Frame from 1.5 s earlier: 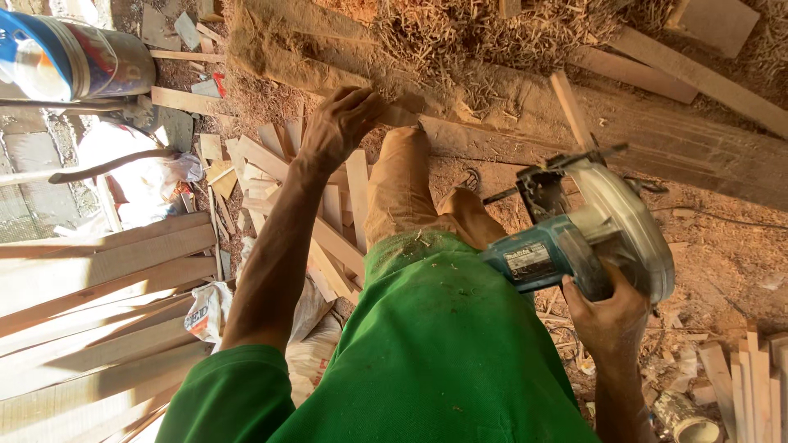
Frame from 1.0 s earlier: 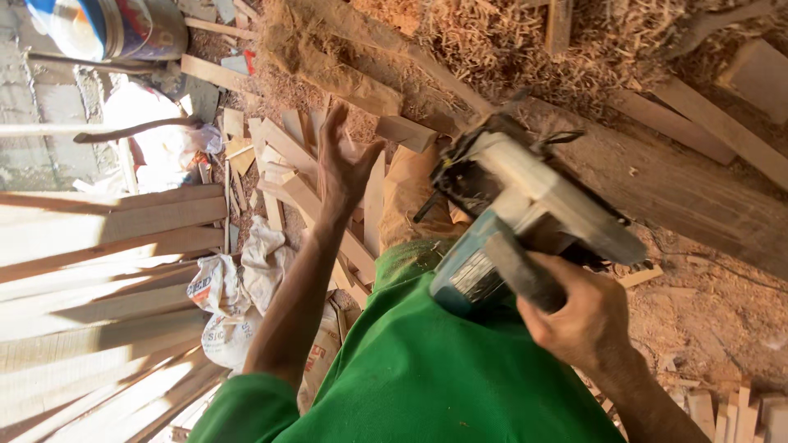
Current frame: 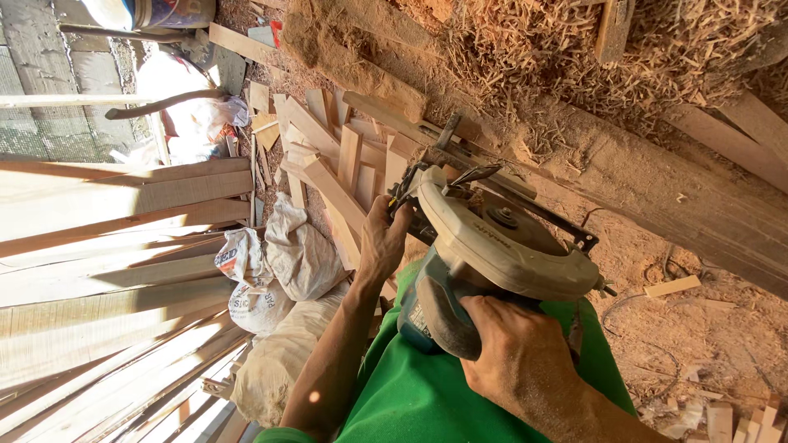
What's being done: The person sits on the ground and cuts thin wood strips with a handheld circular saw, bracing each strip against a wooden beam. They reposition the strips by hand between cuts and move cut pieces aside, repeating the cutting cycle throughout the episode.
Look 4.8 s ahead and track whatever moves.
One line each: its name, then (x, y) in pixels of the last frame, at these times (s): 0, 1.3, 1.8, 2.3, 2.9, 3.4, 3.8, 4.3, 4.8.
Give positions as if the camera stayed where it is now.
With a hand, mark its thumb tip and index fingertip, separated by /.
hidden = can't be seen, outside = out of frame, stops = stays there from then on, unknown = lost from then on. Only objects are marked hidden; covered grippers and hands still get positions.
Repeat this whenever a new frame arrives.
teal and silver circular saw: (483, 240) (439, 246) (436, 245) (430, 242) (420, 235) (412, 232) (405, 227) (390, 220) (337, 182)
left hand: (407, 205)/(406, 208) (364, 205)/(367, 201) (359, 200)/(364, 202) (353, 198)/(358, 199) (342, 192)/(349, 191) (334, 189)/(340, 190) (326, 186)/(333, 185) (319, 181)/(323, 180) (267, 152)/(272, 152)
right hand: (466, 351)/(464, 298) (416, 341)/(410, 308) (412, 338)/(405, 303) (404, 339)/(397, 301) (387, 340)/(381, 297) (379, 335)/(373, 291) (370, 329)/(365, 286) (359, 314)/(353, 273) (315, 263)/(313, 241)

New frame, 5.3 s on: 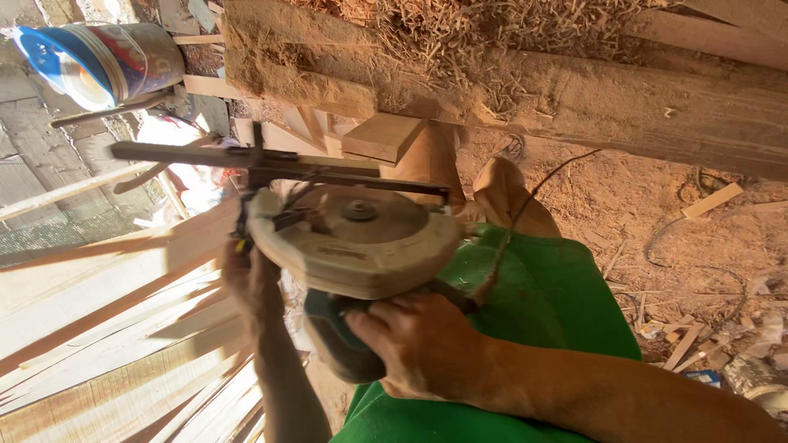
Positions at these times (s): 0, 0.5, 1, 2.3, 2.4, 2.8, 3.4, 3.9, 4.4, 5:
teal and silver circular saw: (353, 250) (467, 215) (445, 219) (400, 222) (398, 222) (391, 223) (382, 221) (369, 216) (308, 199) (406, 222)
left hand: (259, 237)/(257, 228) (383, 193)/(385, 192) (363, 200)/(366, 201) (331, 208)/(332, 201) (330, 208)/(331, 203) (324, 209)/(324, 203) (317, 205)/(315, 195) (308, 201)/(306, 193) (250, 188)/(256, 183) (310, 203)/(316, 197)
right hand: (384, 369)/(352, 317) (469, 325)/(453, 265) (445, 328)/(431, 281) (401, 309)/(399, 293) (398, 308)/(396, 292) (391, 308)/(388, 288) (379, 303)/(372, 282) (361, 296)/(355, 275) (294, 275)/(294, 259) (426, 334)/(406, 285)

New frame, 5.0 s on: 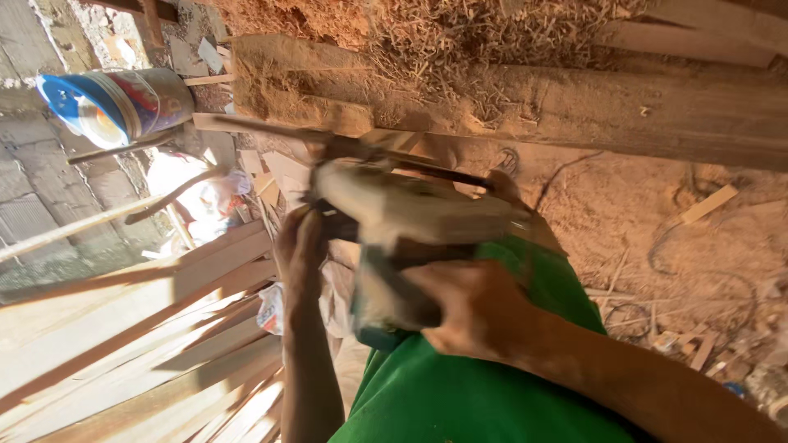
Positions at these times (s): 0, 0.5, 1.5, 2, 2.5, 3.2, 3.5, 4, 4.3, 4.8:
teal and silver circular saw: (404, 224) (656, 208) (666, 211) (644, 204) (638, 200) (638, 215) (523, 209) (470, 209) (463, 226) (429, 238)
short wooden board: (390, 140) (390, 140) (421, 202) (410, 197) (412, 152) (387, 141) stops
left hand: (312, 213)/(318, 208) (335, 180)/(345, 175) (452, 277)/(417, 242) (420, 251)/(404, 229) (402, 173)/(412, 157) (369, 158)/(364, 127) (379, 194)/(382, 183) (388, 202)/(389, 203) (380, 211)/(382, 212) (355, 225)/(357, 217)
right hand: (428, 328)/(406, 278) (645, 270)/(666, 255) (654, 255)/(668, 253) (625, 249)/(640, 235) (606, 252)/(621, 239) (616, 255)/(635, 240) (536, 300)/(542, 265) (477, 309)/(456, 256) (469, 319)/(450, 280) (428, 326)/(421, 300)

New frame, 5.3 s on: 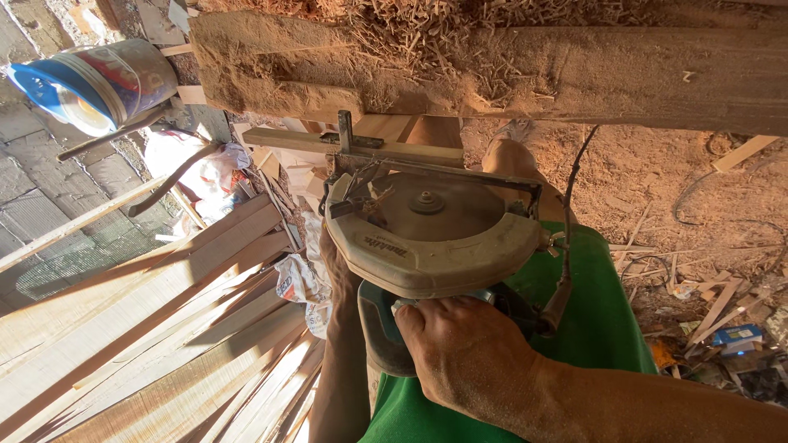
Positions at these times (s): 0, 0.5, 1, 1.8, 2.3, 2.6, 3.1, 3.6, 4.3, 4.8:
teal and silver circular saw: (426, 239) (420, 237) (413, 236) (400, 237) (392, 237) (389, 237) (387, 235) (382, 234) (369, 227) (351, 221)
left hand: (351, 223)/(350, 208) (343, 223)/(344, 212) (339, 222)/(343, 215) (327, 220)/(330, 213) (319, 220)/(325, 215) (316, 221)/(320, 216) (313, 220)/(318, 215) (309, 220)/(315, 214) (300, 216)/(302, 208) (285, 213)/(290, 204)
right hand: (424, 348)/(417, 323) (415, 345)/(408, 320) (407, 345)/(399, 317) (393, 346)/(382, 318) (384, 346)/(375, 317) (380, 346)/(369, 318) (378, 348)/(368, 317) (370, 343)/(360, 314) (359, 334)/(351, 311) (341, 324)/(334, 300)

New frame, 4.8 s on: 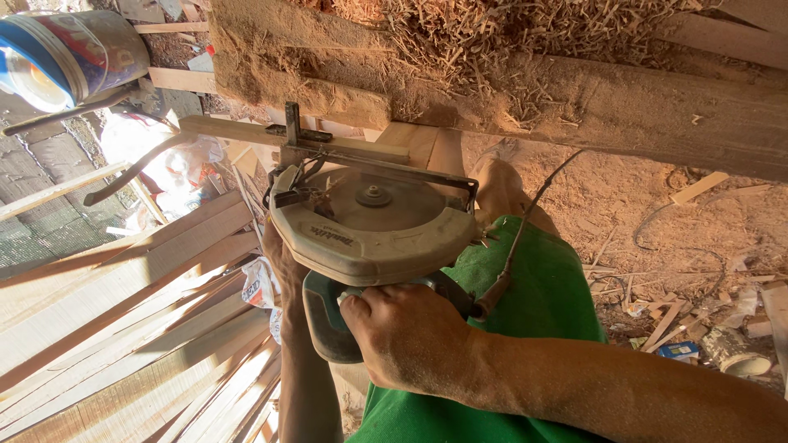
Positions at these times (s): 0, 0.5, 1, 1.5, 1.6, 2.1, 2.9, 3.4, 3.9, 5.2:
teal and silver circular saw: (369, 230) (314, 218) (352, 271) (517, 218) (511, 220) (475, 237) (426, 241) (411, 239) (401, 237) (272, 231)
left hand: (293, 216)/(295, 206) (235, 212)/(241, 200) (258, 272)/(250, 254) (415, 194)/(411, 187) (409, 202)/(405, 193) (378, 218)/(381, 214) (342, 230)/(338, 218) (330, 234)/(326, 218) (323, 227)/(320, 215) (192, 243)/(192, 224)
right hand: (369, 339)/(363, 313) (318, 314)/(315, 301) (405, 391)/(376, 356) (523, 331)/(515, 284) (517, 333)/(507, 290) (487, 355)/(471, 314) (438, 342)/(436, 326) (424, 339)/(418, 317) (410, 335)/(406, 314) (302, 332)/(300, 315)

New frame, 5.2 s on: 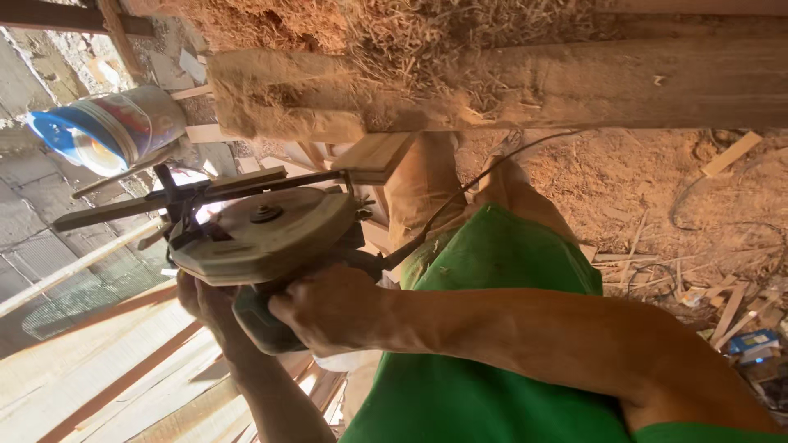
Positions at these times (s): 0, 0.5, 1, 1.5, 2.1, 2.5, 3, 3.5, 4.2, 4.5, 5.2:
teal and silver circular saw: (271, 242) (561, 194) (701, 240) (666, 221) (671, 239) (678, 255) (684, 243) (624, 189) (483, 210) (481, 216) (448, 227)
short wooden board: (373, 156) (373, 156) (401, 196) (290, 275) (247, 321) (368, 186) (378, 157) stops
left hand: (208, 263)/(208, 246) (345, 152)/(387, 146) (393, 179)/(401, 155) (340, 269)/(283, 262) (271, 322)/(234, 271) (402, 177)/(343, 160) (412, 135)/(363, 138) (411, 161)/(343, 156) (395, 208)/(397, 205) (392, 212)/(395, 210) (363, 225)/(369, 224)
right hand: (298, 327)/(295, 312) (556, 273)/(568, 245) (691, 285)/(718, 267) (674, 269)/(688, 248) (664, 282)/(683, 265) (664, 298)/(684, 279) (662, 287)/(685, 271) (625, 265)/(637, 235) (506, 318)/(480, 264) (493, 322)/(479, 281) (462, 337)/(442, 298)

